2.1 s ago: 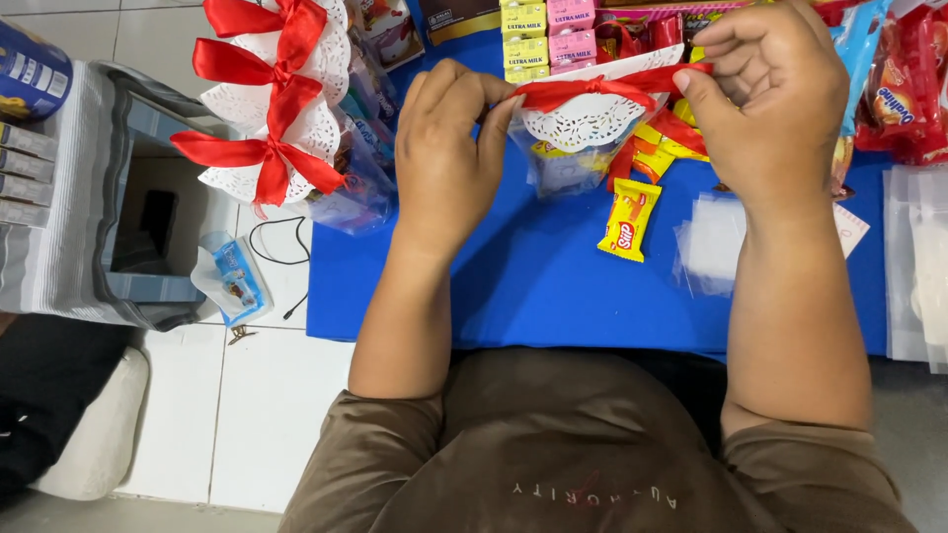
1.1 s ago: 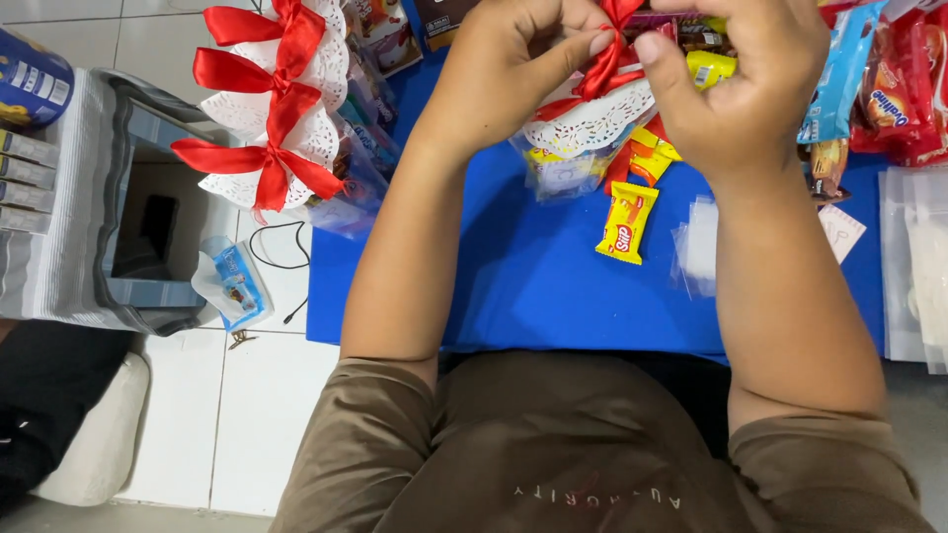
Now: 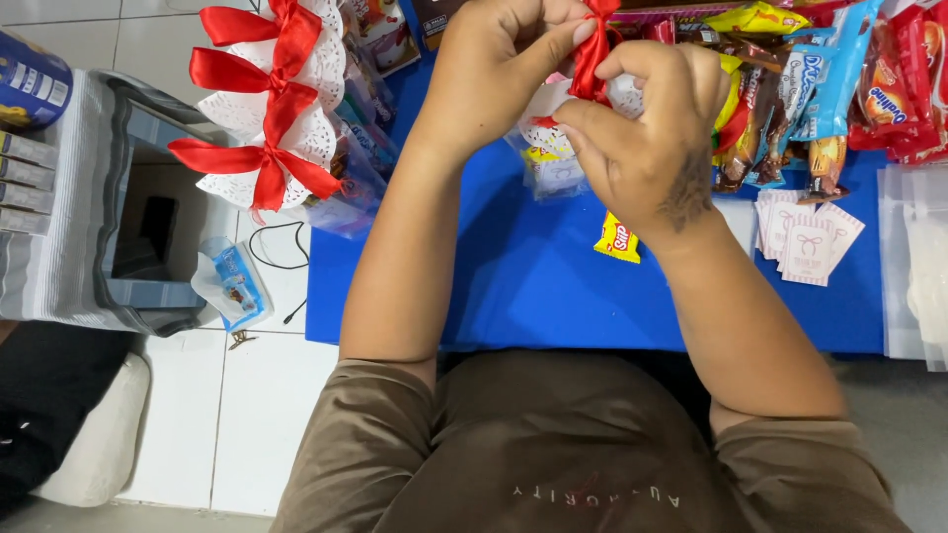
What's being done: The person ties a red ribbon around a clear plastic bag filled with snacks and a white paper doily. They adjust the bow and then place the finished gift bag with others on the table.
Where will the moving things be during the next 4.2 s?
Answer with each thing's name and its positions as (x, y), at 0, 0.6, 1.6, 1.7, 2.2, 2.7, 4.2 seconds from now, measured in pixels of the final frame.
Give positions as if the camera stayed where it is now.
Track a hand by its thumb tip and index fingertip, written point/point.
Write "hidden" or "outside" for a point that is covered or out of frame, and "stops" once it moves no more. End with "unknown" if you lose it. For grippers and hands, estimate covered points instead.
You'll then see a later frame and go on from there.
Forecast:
snack gift bag with doily and red bow: (551, 130) (569, 125) (570, 125) (576, 125) (561, 125) (581, 124) (580, 126)
left hand: (588, 24)/(577, 63) (587, 22)/(570, 70) (578, 24)/(576, 46) (577, 22)/(571, 50) (582, 19)/(578, 44) (572, 50)/(576, 7) (537, 89)/(528, 100)
right hand: (560, 100)/(562, 116) (564, 167)/(587, 158) (601, 125)/(605, 123) (621, 124)/(632, 109) (571, 135)/(582, 144) (670, 90)/(663, 76) (650, 63)/(652, 43)

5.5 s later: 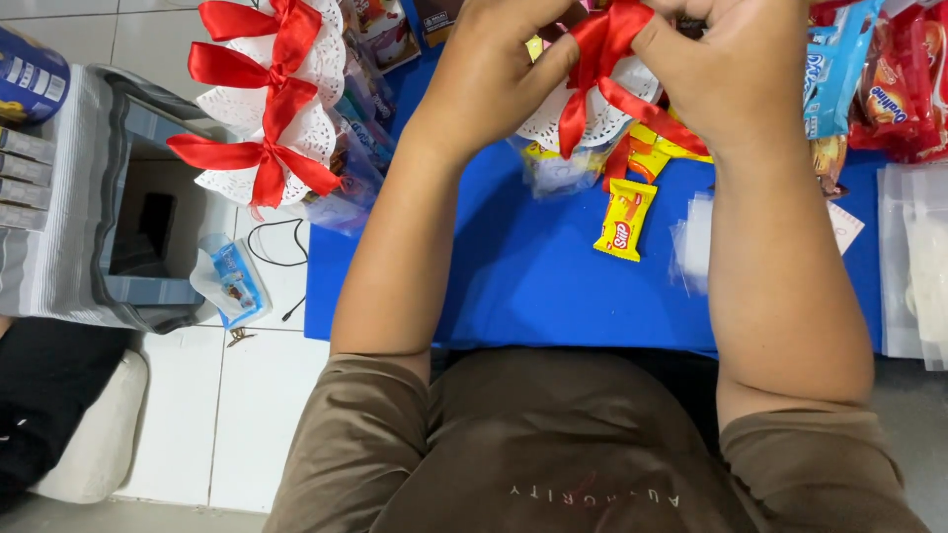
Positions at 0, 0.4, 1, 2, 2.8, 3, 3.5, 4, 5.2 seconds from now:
snack gift bag with doily and red bow: (578, 121) (573, 124) (560, 125) (576, 122) (557, 93) (553, 102) (554, 81) (570, 79) (307, 239)
left hand: (566, 38)/(588, 14) (556, 24)/(560, 28) (553, 17)/(552, 17) (539, 78)/(544, 10) (562, 162)/(532, 122) (562, 151)/(538, 124) (568, 147)/(539, 112) (569, 158)/(548, 111) (354, 287)/(317, 244)
right hand: (628, 12)/(631, 2) (617, 62)/(647, 50) (607, 98)/(566, 106) (639, 140)/(618, 123) (584, 170)/(606, 147) (564, 174)/(599, 171) (567, 185)/(584, 154) (581, 166)/(589, 141) (607, 165)/(578, 129)

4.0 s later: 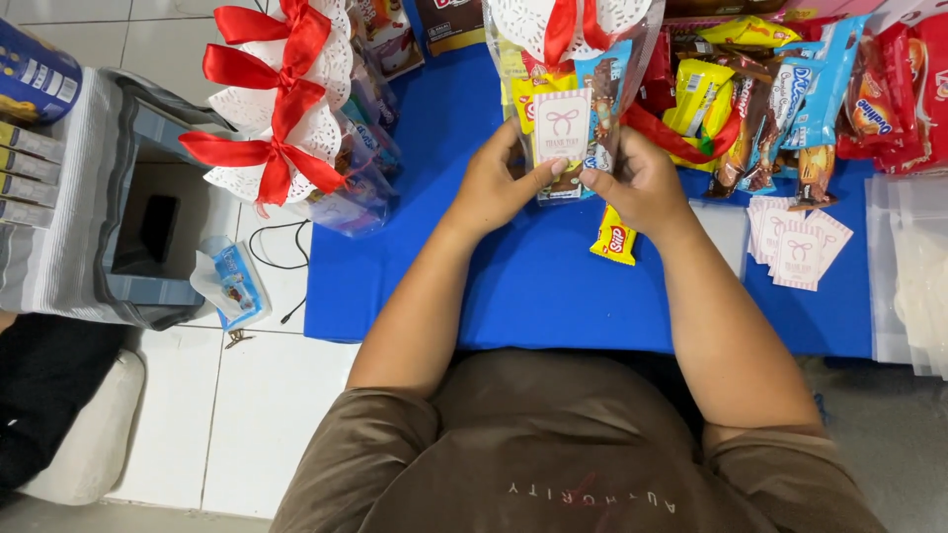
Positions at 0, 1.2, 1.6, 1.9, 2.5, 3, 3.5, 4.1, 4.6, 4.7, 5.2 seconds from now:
snack gift bag with doily and red bow: (569, 86) (313, 235) (297, 239) (294, 239) (299, 229) stops
clear plastic bag: (908, 272) (908, 272) (908, 272) (908, 272) (908, 272) (908, 272) (908, 272) (908, 272) (942, 261) (936, 254) (937, 132)
folded white paper doily: hidden hidden hidden hidden hidden hidden outside outside (941, 278) (934, 270) outside
left hand: (568, 162)/(548, 117) (355, 287)/(320, 244) (357, 287)/(322, 252) (360, 279)/(328, 256) (363, 284)/(310, 248) (415, 350)/(405, 329) (611, 166)/(599, 165) (611, 168)/(601, 167) (611, 163)/(595, 170) (609, 160)/(597, 166) (612, 168)/(604, 172)
right hand: (578, 169)/(587, 146) (603, 168)/(576, 135) (601, 173)/(571, 141) (600, 175)/(571, 142) (596, 178)/(569, 145) (620, 133)/(619, 154) (745, 158)/(745, 139) (890, 237)/outside outside outside (937, 186)/(906, 174)

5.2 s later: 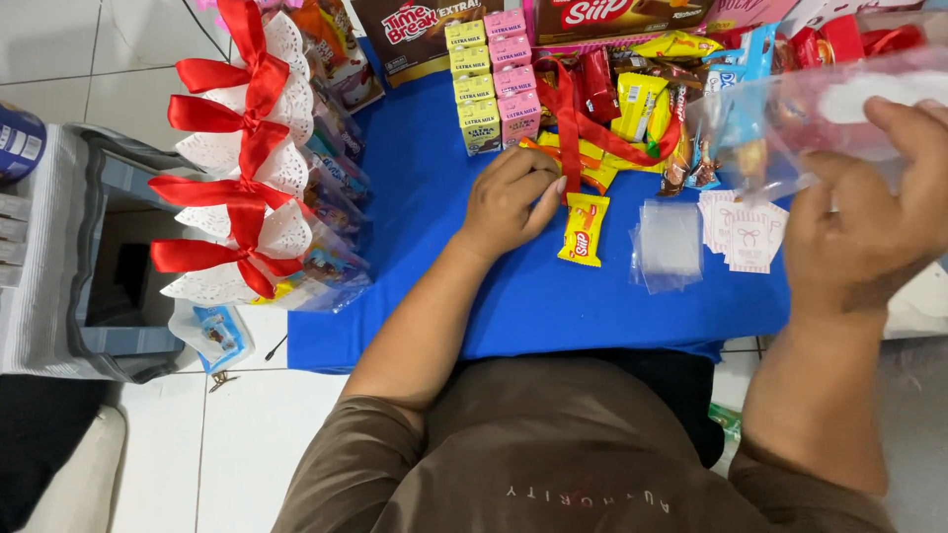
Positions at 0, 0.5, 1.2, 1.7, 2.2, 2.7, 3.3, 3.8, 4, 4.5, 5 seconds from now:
clear plastic bag: (822, 126) (511, 125) (519, 122) (522, 127) (531, 129) (525, 116) (531, 118) (551, 108) (553, 112) (549, 147) (534, 139)
folded white paper doily: (881, 98) (476, 137) (501, 140) (502, 147) (514, 146) (505, 129) (506, 136) (524, 122) (522, 125) (521, 138) (512, 115)
left hand: (563, 180)/(557, 184) (500, 139)/(492, 125) (551, 148)/(512, 127) (544, 146)/(518, 131) (539, 151)/(526, 128) (522, 141)/(530, 136) (523, 152)/(511, 130) (470, 127)/(419, 102) (466, 126)/(452, 114) (437, 157)/(453, 133) (425, 126)/(448, 116)
right hand: (843, 171)/(816, 163) (660, 104)/(648, 90) (594, 128)/(610, 128) (590, 136)/(583, 129) (577, 147)/(596, 147) (582, 156)/(579, 140) (603, 139)/(585, 119) (608, 141)/(601, 103) (600, 143)/(595, 103) (597, 168)/(596, 141) (576, 171)/(567, 158)

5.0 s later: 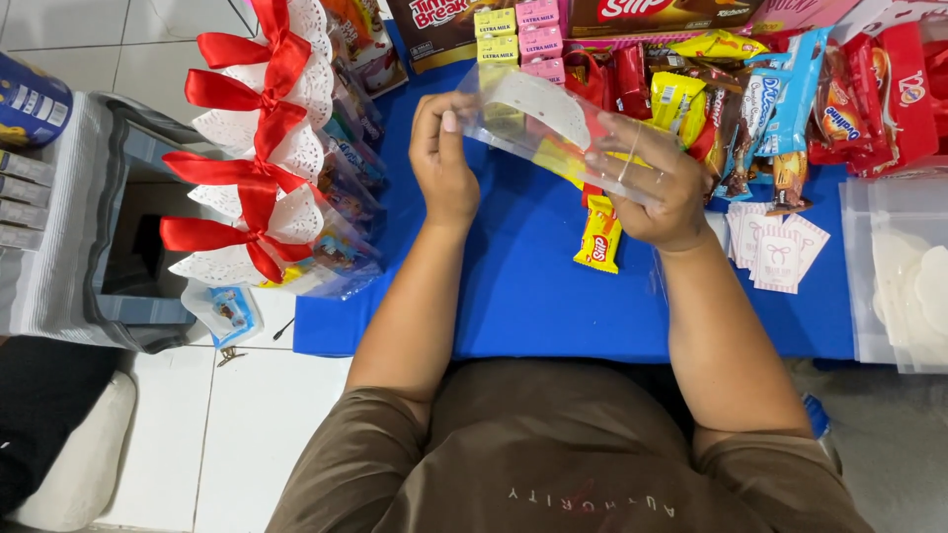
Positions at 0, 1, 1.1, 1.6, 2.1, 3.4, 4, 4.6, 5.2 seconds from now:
clear plastic bag: (563, 133) (577, 138) (572, 143) (564, 139) (581, 132) (602, 119) (554, 161) (532, 147) (489, 134)
folded white paper doily: (542, 107) (550, 126) (547, 130) (546, 124) (555, 119) (576, 130) (559, 171) (545, 165) (628, 142)
left hand: (448, 114)/(472, 105) (450, 134)/(487, 121) (448, 135)/(486, 113) (466, 111)/(485, 81) (494, 123)/(491, 74) (500, 117)/(496, 90) (513, 233)/(467, 78) (476, 170)/(450, 93) (397, 139)/(379, 100)
right hand: (603, 170)/(594, 156) (622, 174)/(612, 138) (619, 181)/(601, 153) (597, 183)/(597, 163) (623, 178)/(624, 139) (653, 149)/(633, 120) (625, 160)/(582, 151) (625, 154)/(591, 177) (672, 113)/(677, 128)

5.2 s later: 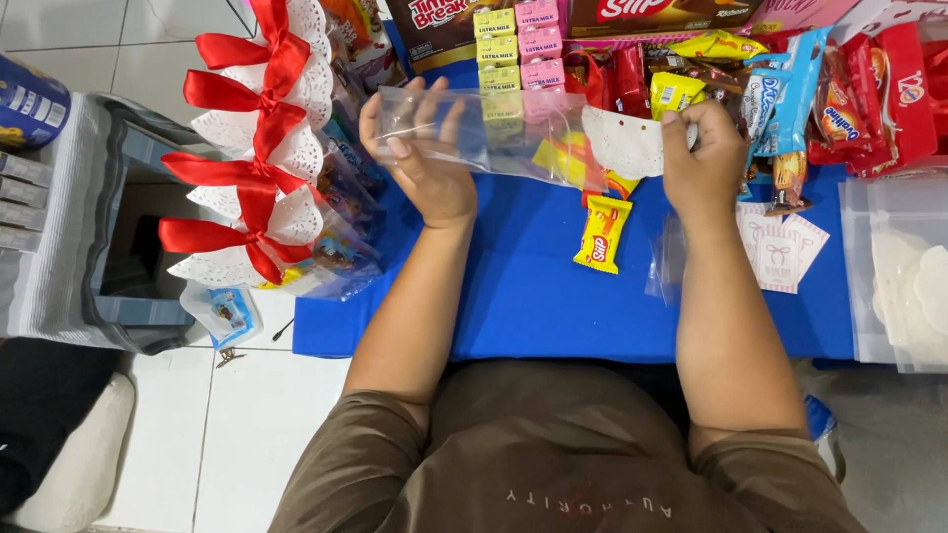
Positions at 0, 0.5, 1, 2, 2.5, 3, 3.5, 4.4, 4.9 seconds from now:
clear plastic bag: (489, 136) (495, 143) (521, 158) (463, 114) (458, 115) (461, 116) (472, 112) (493, 102) (523, 87)
folded white paper doily: (628, 144) (609, 157) (645, 159) stops
small pink milk carton: (545, 108) (545, 108) (545, 108) (545, 108) (545, 108) (559, 137) (568, 139) (600, 160) (549, 156)
left hand: (397, 141)/(379, 102) (401, 133)/(394, 97) (478, 146)/(454, 98) (479, 128)/(454, 82) (475, 128)/(461, 80) (478, 131)/(463, 80) (481, 127)/(478, 82) (508, 127)/(474, 77) (535, 134)/(515, 90)
right hand: (672, 114)/(677, 129) (644, 130)/(648, 123) (563, 243)/(577, 129) (577, 156)/(586, 107) (557, 168)/(558, 103) (560, 155)/(567, 122) (582, 158)/(576, 124) (593, 182)/(634, 170) (575, 168)/(568, 166)

